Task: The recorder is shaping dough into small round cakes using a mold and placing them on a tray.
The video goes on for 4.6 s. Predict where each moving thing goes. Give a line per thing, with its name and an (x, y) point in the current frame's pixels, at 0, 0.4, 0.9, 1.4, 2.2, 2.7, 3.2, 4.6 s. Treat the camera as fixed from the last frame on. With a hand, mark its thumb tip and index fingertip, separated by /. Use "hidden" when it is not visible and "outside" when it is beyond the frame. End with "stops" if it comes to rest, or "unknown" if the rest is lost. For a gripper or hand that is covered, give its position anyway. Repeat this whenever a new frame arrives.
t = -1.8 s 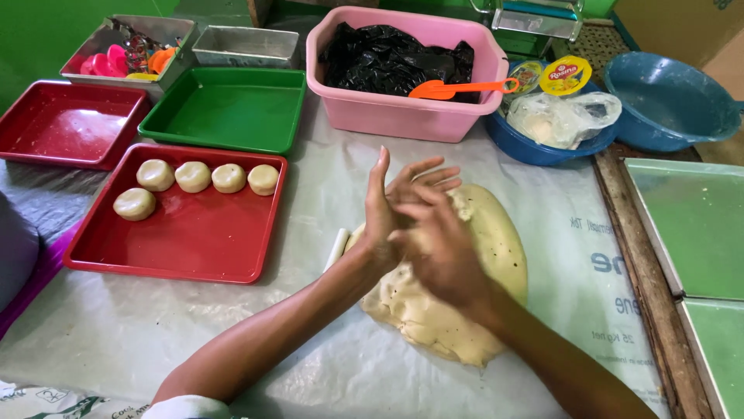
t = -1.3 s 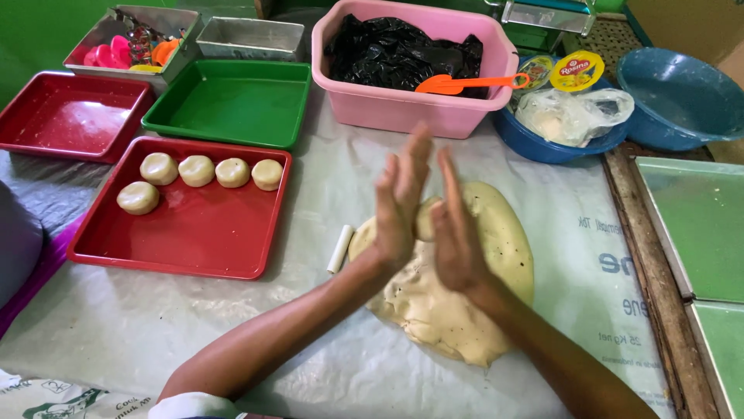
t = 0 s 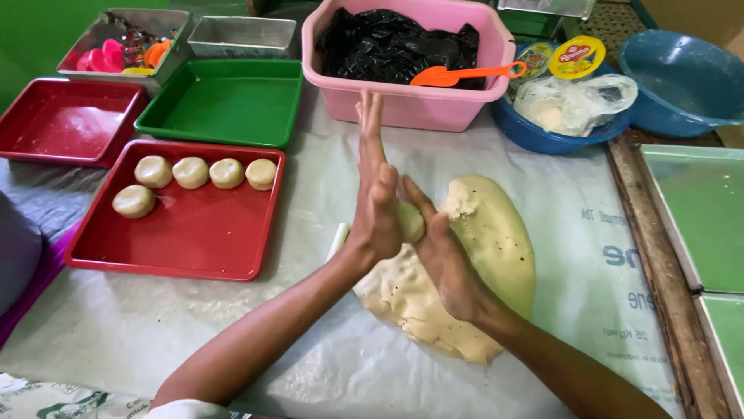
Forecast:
small round dough ball: (407, 222) (464, 235) (474, 243) (460, 236) (414, 229) (423, 236) hidden (444, 221)
left hand: (390, 170)/(379, 93) (469, 312)/(452, 166) (496, 348)/(487, 189) (487, 309)/(450, 176) (408, 197)/(401, 106) (439, 201)/(415, 122) (467, 288)/(458, 159) (441, 193)/(424, 146)
right hand: (448, 213)/(402, 173) (523, 168)/(473, 114) (528, 166)/(471, 117) (529, 169)/(458, 111) (438, 210)/(412, 174) (438, 198)/(411, 156) (478, 193)/(434, 158) (514, 220)/(457, 125)

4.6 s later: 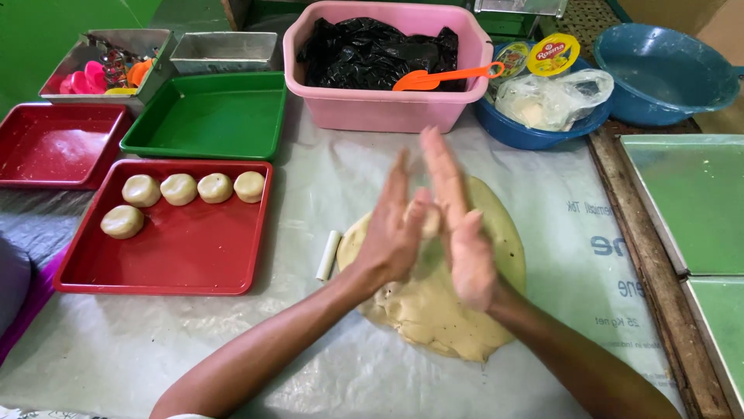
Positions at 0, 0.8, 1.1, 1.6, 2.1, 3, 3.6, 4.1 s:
small round dough ball: (425, 220) (380, 197) (369, 213) (376, 221) (381, 222) (385, 210) (381, 217) (380, 218)
left hand: (421, 193)/(405, 148) (387, 187)/(389, 194) (378, 216)/(352, 178) (383, 210)/(351, 174) (394, 228)/(357, 169) (399, 226)/(362, 170) (390, 219)/(359, 172) (390, 216)/(355, 172)
right hand: (486, 215)/(431, 126) (368, 220)/(366, 178) (353, 234)/(341, 177) (352, 241)/(337, 193) (360, 247)/(341, 195) (358, 233)/(357, 201) (356, 241)/(348, 200) (355, 242)/(348, 198)

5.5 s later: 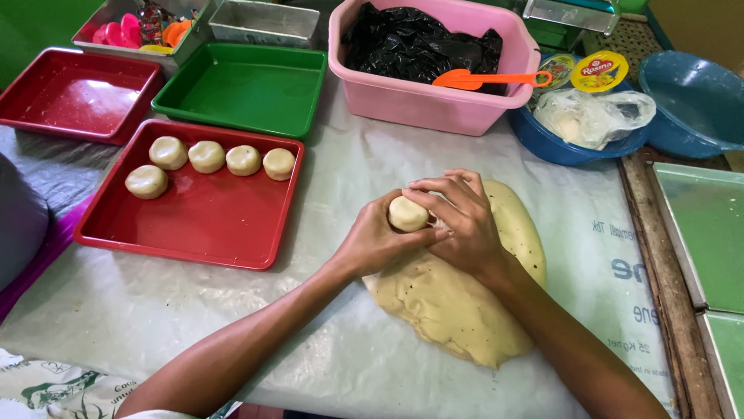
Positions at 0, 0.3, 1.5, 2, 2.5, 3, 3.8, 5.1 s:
small round dough ball: (408, 213) (408, 218) (396, 218) (401, 216) (398, 222) (423, 227) (429, 221) (416, 213)
left hand: (443, 237)/(427, 207) (441, 241)/(426, 225) (434, 242)/(425, 224) (442, 240)/(429, 217) (419, 206)/(403, 173) (432, 230)/(403, 176) (433, 230)/(404, 180) (425, 216)/(416, 195)
right hand: (415, 214)/(402, 192) (412, 218)/(400, 196) (406, 216)/(382, 203) (410, 219)/(390, 189) (390, 242)/(384, 201) (398, 244)/(391, 186) (397, 235)/(404, 215) (404, 238)/(400, 200)

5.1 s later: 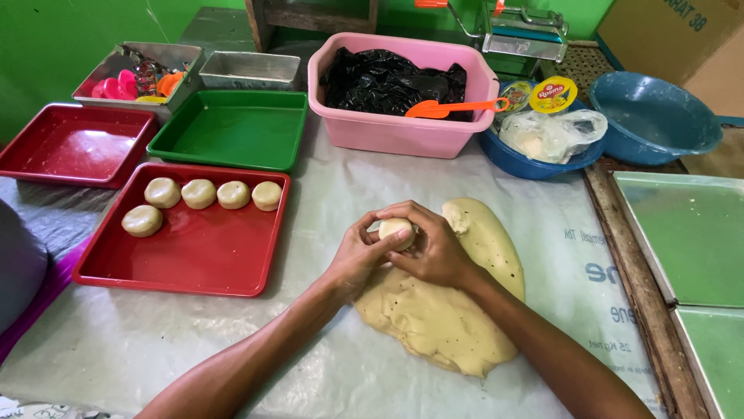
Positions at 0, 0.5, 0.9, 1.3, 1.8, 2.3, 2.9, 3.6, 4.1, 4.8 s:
small round dough ball: (396, 233) (387, 226) (386, 233) (386, 239) (388, 241) (381, 235) (400, 241) (398, 233) (402, 243) (400, 242)
left hand: (405, 234)/(396, 216) (402, 227)/(403, 215) (414, 248)/(405, 238) (424, 254)/(407, 245) (421, 258)/(410, 246) (414, 240)/(399, 218) (408, 245)/(385, 209) (408, 244)/(389, 206) (402, 233)/(387, 206) (414, 250)/(395, 206)
right hand: (386, 257)/(380, 222) (384, 248)/(381, 213) (393, 238)/(377, 221) (396, 237)/(373, 218) (397, 245)/(372, 223) (381, 263)/(371, 221) stops

